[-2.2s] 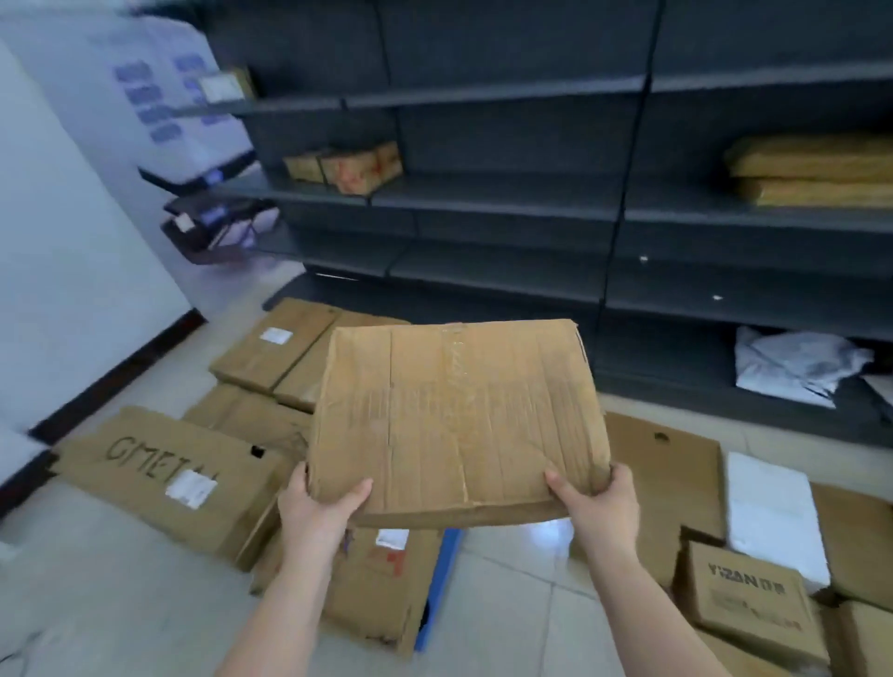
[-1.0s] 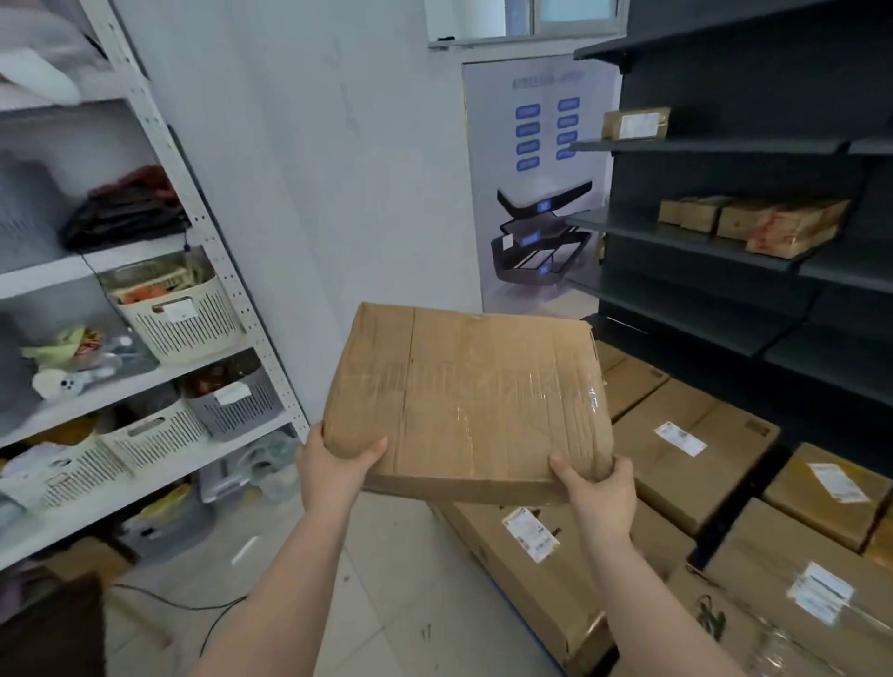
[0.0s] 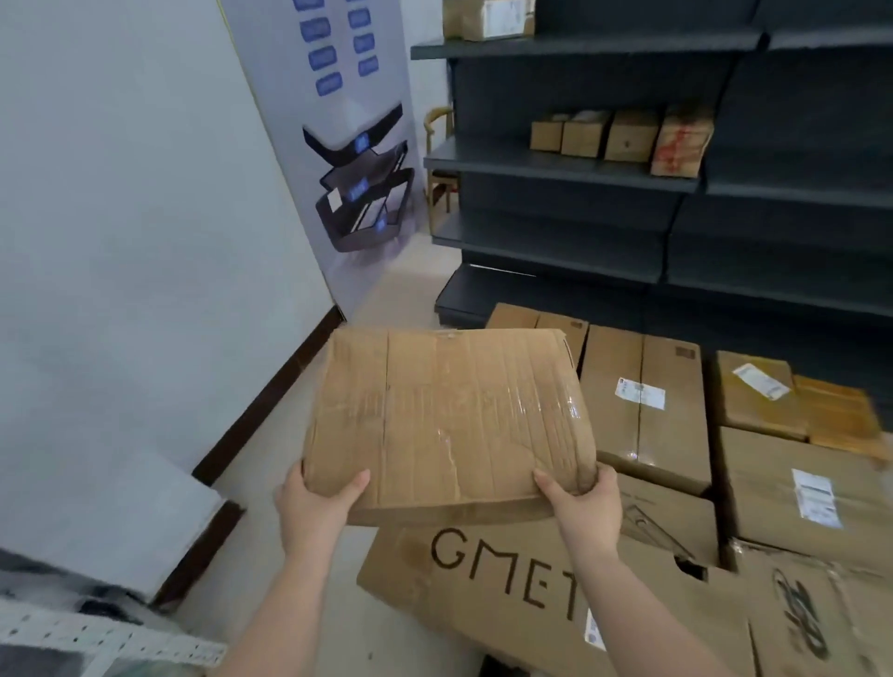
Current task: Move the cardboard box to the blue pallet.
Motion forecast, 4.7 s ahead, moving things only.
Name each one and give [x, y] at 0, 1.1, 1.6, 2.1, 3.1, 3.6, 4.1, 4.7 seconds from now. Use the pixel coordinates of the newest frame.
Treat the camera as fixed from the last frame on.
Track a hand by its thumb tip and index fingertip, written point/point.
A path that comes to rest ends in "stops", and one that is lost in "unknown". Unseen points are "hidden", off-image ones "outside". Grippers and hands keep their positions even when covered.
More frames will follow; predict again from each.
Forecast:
worn plain cardboard box: [449, 422] [484, 463] [490, 457] [498, 451] stops
left hand: [376, 469]/[313, 453] [443, 479]/[419, 458] [438, 467]/[422, 445] [431, 416]/[423, 412] outside outside unknown
right hand: [534, 471]/[573, 464] [518, 501]/[556, 501] [522, 498]/[559, 502] [533, 461]/[552, 466] outside unknown

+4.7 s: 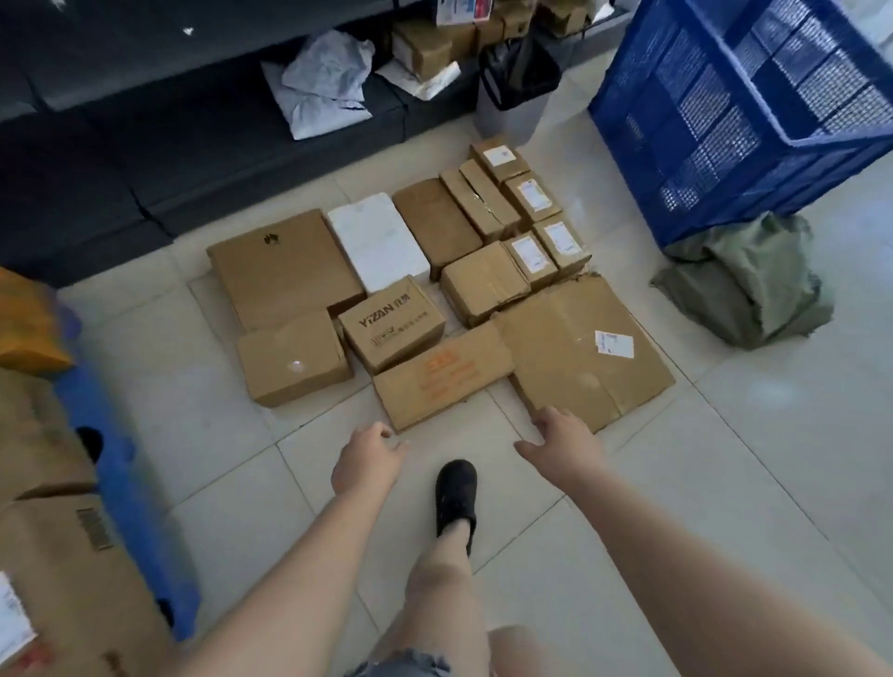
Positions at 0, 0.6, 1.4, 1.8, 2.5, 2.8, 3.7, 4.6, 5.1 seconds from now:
long cardboard box with orange print: [444, 374] [445, 377] [378, 363] outside hidden hidden hidden outside outside
left hand: [405, 437]/[390, 435] [411, 399]/[380, 410] [349, 472]/[291, 502] outside unknown
right hand: [514, 438]/[532, 416] [489, 361]/[511, 352] [477, 314]/[495, 282] [240, 505]/[271, 359] unknown

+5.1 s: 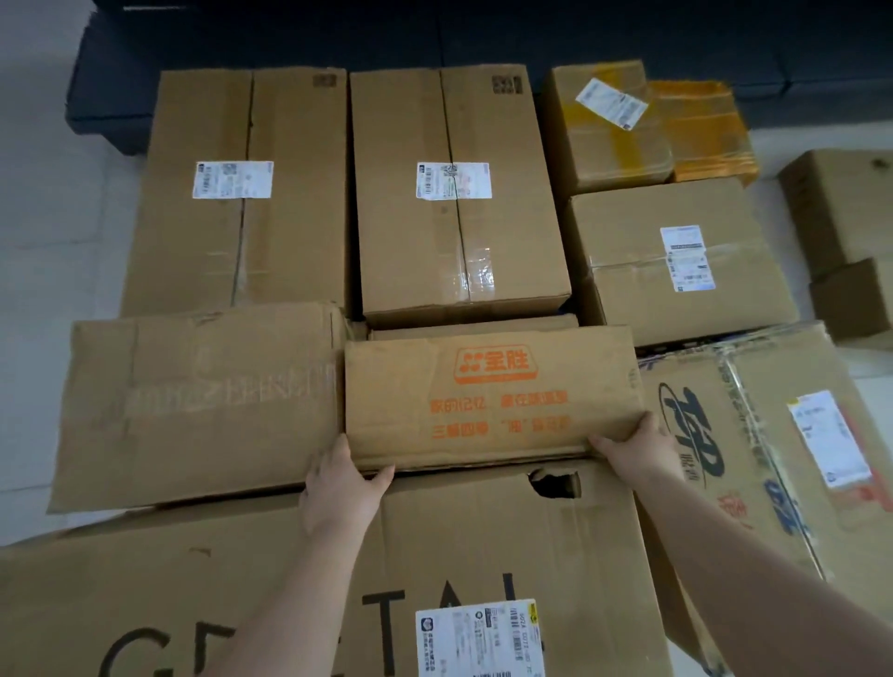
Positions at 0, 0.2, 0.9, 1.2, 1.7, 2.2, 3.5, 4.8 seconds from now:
long cardboard box with orange print: [493, 396] [496, 402] [530, 419] stops
right hand: [591, 435]/[641, 416] [606, 447]/[644, 416] unknown

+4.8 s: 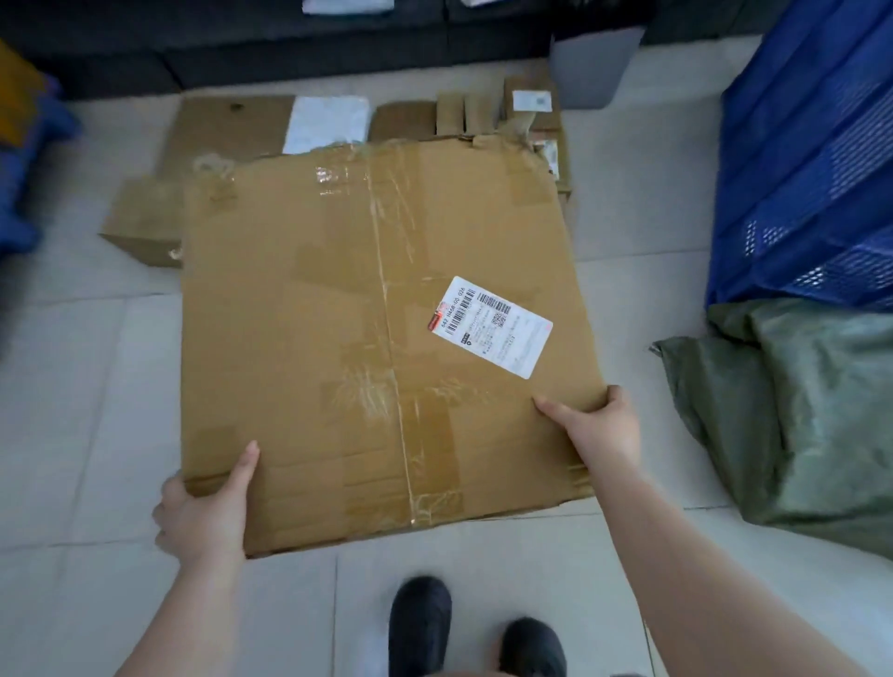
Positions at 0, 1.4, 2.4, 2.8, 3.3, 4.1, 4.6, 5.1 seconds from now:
large flat square cardboard box: [388, 342] hidden outside outside outside outside outside outside

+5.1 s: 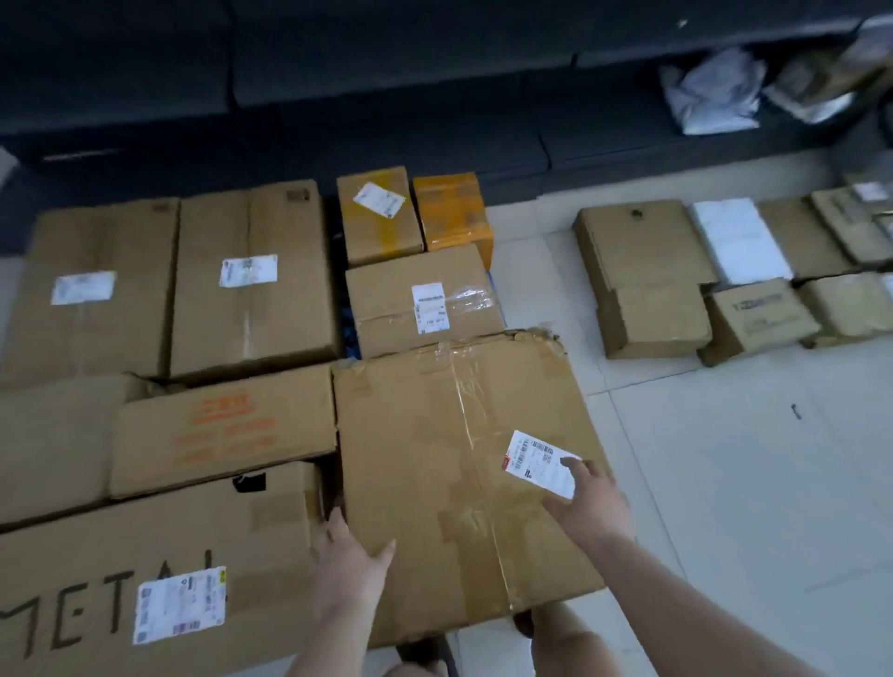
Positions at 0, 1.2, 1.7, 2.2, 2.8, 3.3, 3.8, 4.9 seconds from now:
large flat square cardboard box: [467, 482] [385, 519] stops
left hand: [389, 530]/[329, 506] outside outside outside outside outside outside outside
right hand: [543, 491]/[565, 452] outside outside outside outside outside outside outside

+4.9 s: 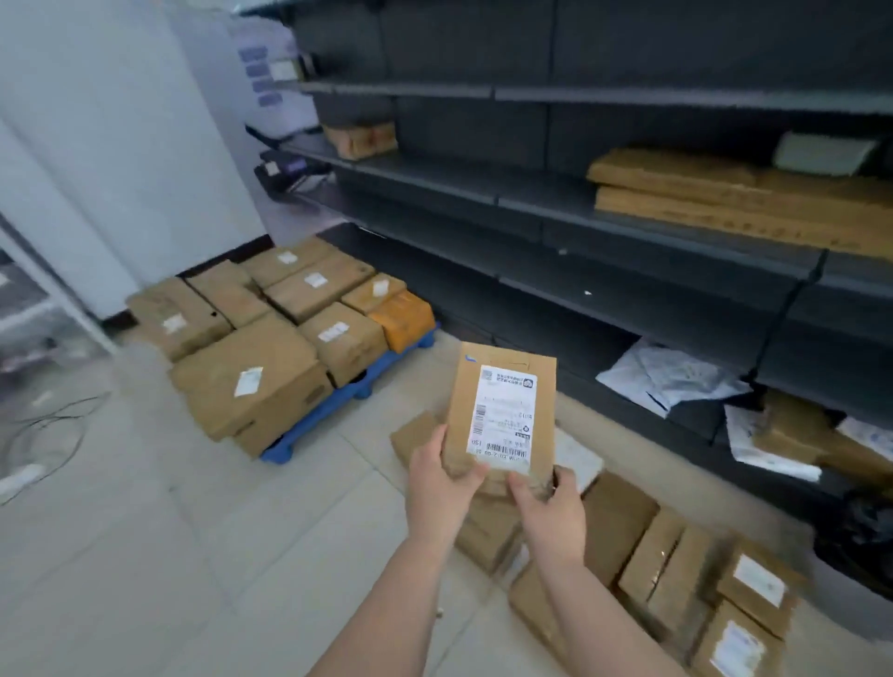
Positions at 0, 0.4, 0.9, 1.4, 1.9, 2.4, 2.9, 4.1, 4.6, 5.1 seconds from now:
small cardboard box with white label: [502, 415] [262, 381] [198, 311] [208, 281] [242, 277] [322, 298] [336, 331] [322, 324] [322, 324] hidden
left hand: [490, 465]/[462, 429] [251, 428]/[220, 397] [195, 343]/[173, 329] [201, 306]/[186, 290] [225, 293]/[225, 281] [304, 305]/[309, 296] [316, 336]/[320, 332] [212, 333]/[225, 335] [245, 393]/[260, 396] [382, 443]/[396, 447]
right hand: [513, 472]/[535, 469] [272, 428]/[300, 417] [193, 336]/[227, 337] [206, 304]/[230, 301] [233, 294]/[253, 295] [311, 311]/[328, 315] [324, 345]/[336, 349] [206, 344]/[224, 349] [212, 421]/[232, 430] [357, 484]/[376, 500]

